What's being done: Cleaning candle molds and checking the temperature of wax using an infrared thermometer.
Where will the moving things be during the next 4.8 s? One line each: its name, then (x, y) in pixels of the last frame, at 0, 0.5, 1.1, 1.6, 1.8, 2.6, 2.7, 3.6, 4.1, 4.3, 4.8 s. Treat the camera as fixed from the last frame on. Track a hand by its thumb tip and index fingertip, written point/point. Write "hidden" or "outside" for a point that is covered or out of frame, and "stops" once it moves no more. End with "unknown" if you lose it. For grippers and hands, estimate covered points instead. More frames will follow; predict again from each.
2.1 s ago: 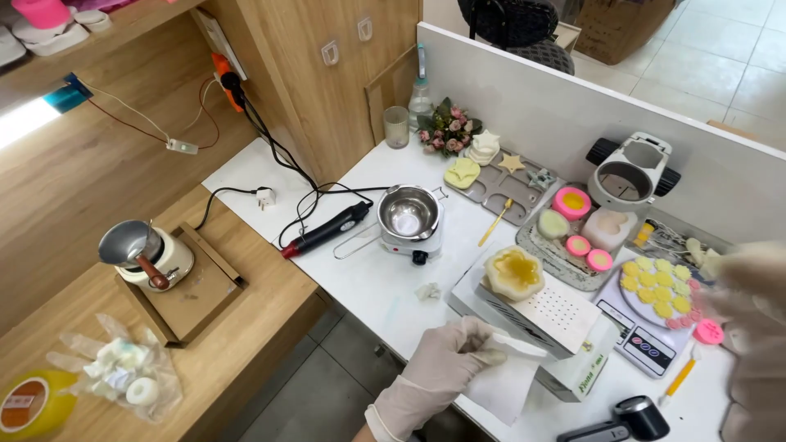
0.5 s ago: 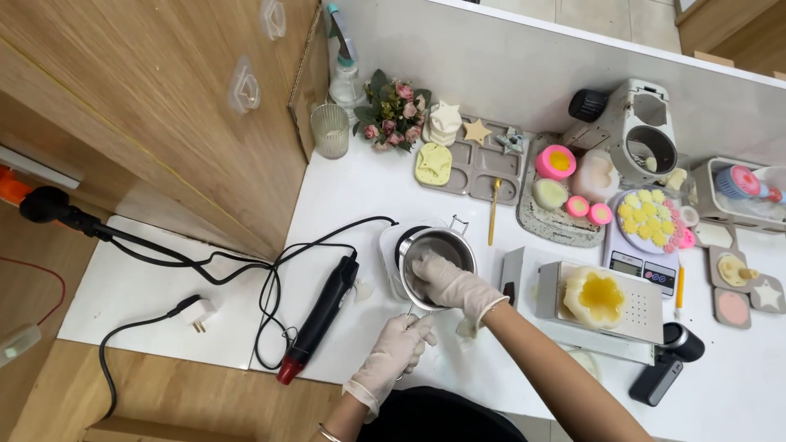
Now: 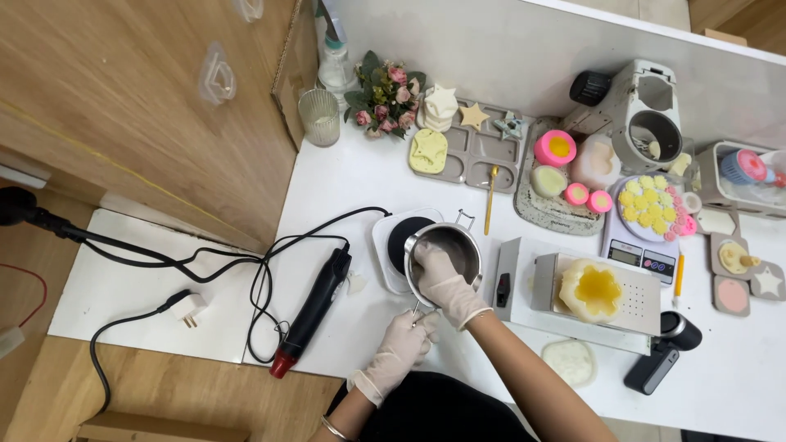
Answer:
steel melting pot with wire handle: (443, 263) (442, 261) (445, 267) (440, 261) (435, 261) (435, 264) (433, 259) (421, 249) (431, 259) (430, 261) (423, 253)
white paper tissue: (421, 252) (421, 265) (413, 275) (396, 260) (396, 273) (416, 253) (431, 249) (415, 279) (416, 223) (398, 235) (440, 227)
left hand: (433, 318)/(429, 335) (436, 313)/(431, 332) (432, 323)/(431, 342) (426, 329)/(428, 331) (425, 326)/(426, 331) (428, 307)/(423, 333) (428, 306)/(424, 331) (418, 297)/(419, 322) (423, 301)/(415, 327) (418, 298)/(411, 326) (414, 298)/(413, 324)
right hand: (419, 268)/(414, 257) (413, 275)/(409, 269) (408, 282)/(416, 273) (398, 259)/(403, 258) (398, 274)/(400, 274) (426, 266)/(426, 255) (432, 264)/(431, 259) (417, 283)/(417, 289) (415, 235)/(416, 221) (403, 248)/(398, 234) (436, 233)/(438, 220)

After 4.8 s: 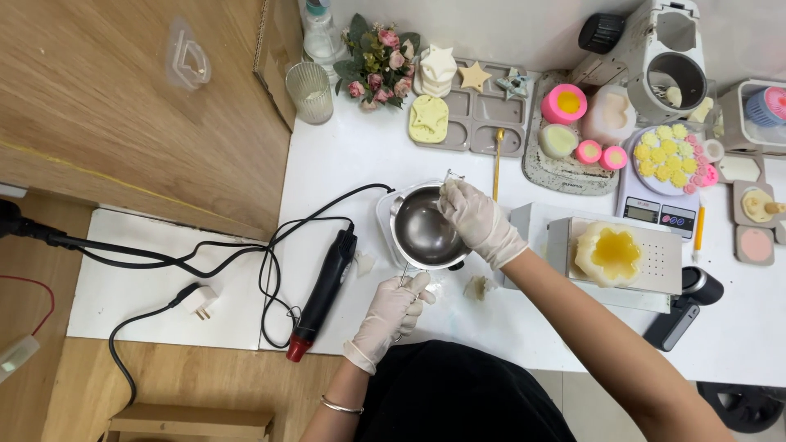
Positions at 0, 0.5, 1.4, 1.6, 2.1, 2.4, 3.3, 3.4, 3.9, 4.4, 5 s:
white paper tissue: (447, 196) (394, 245) (473, 285) (476, 286) (459, 300) (463, 298) (472, 291) stops
pale yellow wax star: (427, 117) (427, 117) (427, 117) (427, 117) (439, 111) (436, 117) (365, 220) (357, 238) (373, 245) (400, 232) (380, 224)
pale yellow oval wax tablet: (427, 123) (427, 123) (427, 123) (427, 123) (441, 125) (438, 129) (469, 224) (459, 231) (437, 217) (477, 230) (444, 221)
left hand: (424, 273)/(425, 299) (417, 278)/(416, 295) (392, 240)/(364, 235) (417, 147)/(397, 139) (460, 124)/(418, 95) (459, 129)/(414, 82) (384, 208)/(386, 201) (365, 224)/(371, 217) (371, 245)/(371, 225) (410, 233)/(406, 213) (387, 221)/(379, 203)
right hand: (443, 204)/(444, 189) (394, 245)/(396, 239) (488, 292)/(481, 279) (486, 300)/(480, 291) (490, 330)/(487, 314) (487, 317)/(479, 314) (494, 221)/(487, 205) (477, 223)/(474, 208) (459, 228)/(458, 208) (503, 246)/(498, 230) (460, 226)/(454, 214)

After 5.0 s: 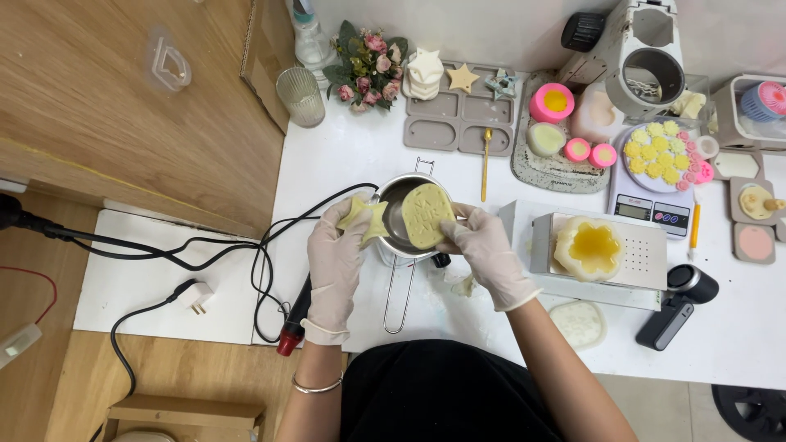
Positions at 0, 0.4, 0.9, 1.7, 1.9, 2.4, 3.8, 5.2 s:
pale yellow wax star: (365, 219) (373, 221) (361, 212) (458, 231) (420, 221) (407, 223) stops
left hand: (367, 213)/(362, 198) (358, 221)/(360, 205) (363, 223)/(382, 201) (420, 294)/(433, 297) (409, 295)/(419, 297) (432, 297)/(431, 290) (578, 302)/(550, 222) (590, 306)/(569, 226)
right hand: (443, 221)/(440, 210) (452, 224)/(454, 207) (469, 248)/(457, 237) (466, 224)/(475, 216) (438, 226)/(446, 212) (473, 363)/(475, 340) (673, 276)/(663, 249) (628, 270)/(614, 243)

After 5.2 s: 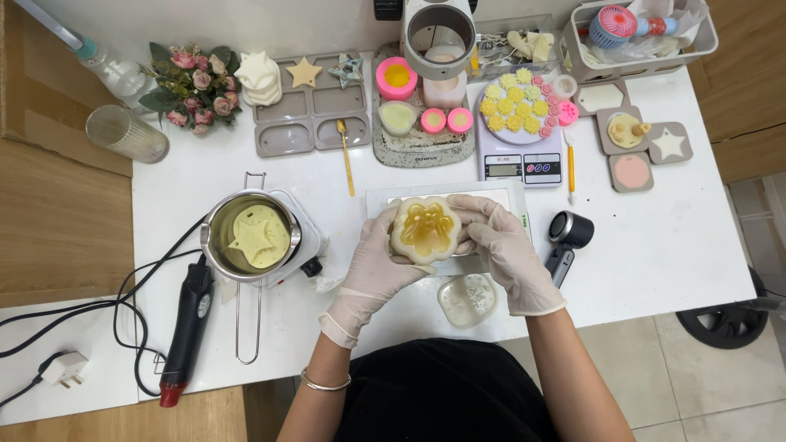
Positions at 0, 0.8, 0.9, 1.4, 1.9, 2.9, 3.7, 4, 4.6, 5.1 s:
flower-shaped silicone mold with yellow wax: (426, 230) (484, 214) stops
yellow-handled craft knife: (571, 169) (571, 169) (571, 169) (571, 169) (571, 169) (571, 169) (585, 148) (626, 149) (397, 276) (408, 254)
left hand: (433, 276)/(400, 200) (483, 257)/(454, 182) (484, 257)/(456, 183) (469, 244)/(456, 188) (309, 245)/(314, 238) (287, 359)/(282, 354) (385, 349)/(382, 332) (344, 288)/(354, 278) (288, 301)/(314, 304) (280, 301)/(303, 304)
right hand: (469, 228)/(454, 203) (523, 218)/(514, 192) (524, 217)/(515, 193) (546, 227)/(538, 207) (514, 312)/(520, 323) (418, 303)/(426, 308) (581, 157)/(592, 158) (604, 177)/(615, 164) (386, 291)/(396, 271) (391, 290)/(411, 260)

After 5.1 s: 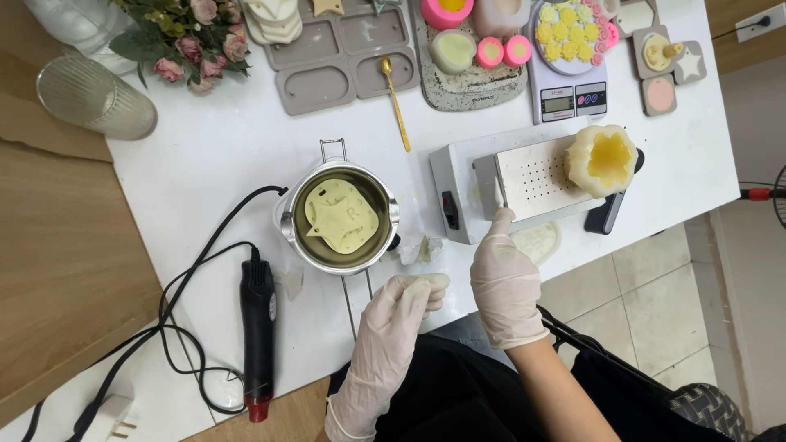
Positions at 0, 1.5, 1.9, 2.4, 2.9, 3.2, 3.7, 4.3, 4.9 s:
yellow-handled craft knife: (500, 206) (479, 206) (482, 204) (483, 210) (479, 201) (483, 204) (477, 213) stops
left hand: (420, 287)/(434, 283) (404, 286)/(411, 277) (420, 267)/(428, 256) (450, 171)/(453, 147) (435, 174)/(452, 150) (433, 175)/(453, 150) (428, 174)/(452, 150) (447, 174)/(462, 155) (470, 167)/(470, 150)
right hand: (492, 247)/(511, 212) (474, 231)/(485, 213) (480, 219)/(480, 209) (480, 223)/(489, 211) (475, 213)/(474, 203) (479, 216)/(485, 204) (475, 230)/(478, 212) (468, 220)/(476, 206) (452, 220)/(480, 201)

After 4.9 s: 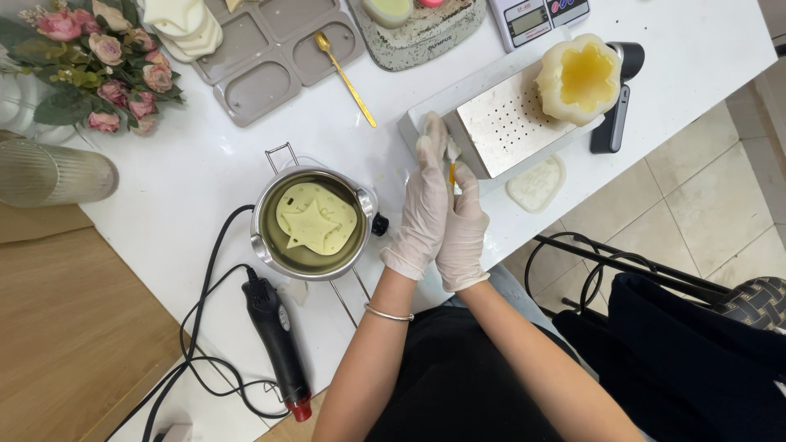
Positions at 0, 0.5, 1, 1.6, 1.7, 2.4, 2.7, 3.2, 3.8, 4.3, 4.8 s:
yellow-handled craft knife: (452, 174) (376, 228) (360, 249) (407, 228) (440, 200) (449, 177) (448, 179) (448, 172) (447, 175) (449, 178) (433, 188)
left hand: (424, 142)/(430, 115) (304, 244)/(287, 182) (339, 223)/(236, 189) (297, 221)/(220, 189) (313, 219)/(244, 182) (336, 240)/(295, 200) (336, 243)/(301, 206) (385, 222)/(368, 181) (430, 148)/(423, 121) (385, 170)/(389, 129) (250, 219)/(297, 163)
right hand: (431, 193)/(457, 166) (378, 243)/(376, 208) (359, 262)/(353, 232) (418, 238)/(408, 227) (441, 218)/(436, 203) (453, 188)/(448, 177) (451, 189)/(445, 182) (450, 178)/(450, 175) (440, 180)/(449, 168) (441, 187)/(447, 171) (423, 204)/(430, 179)

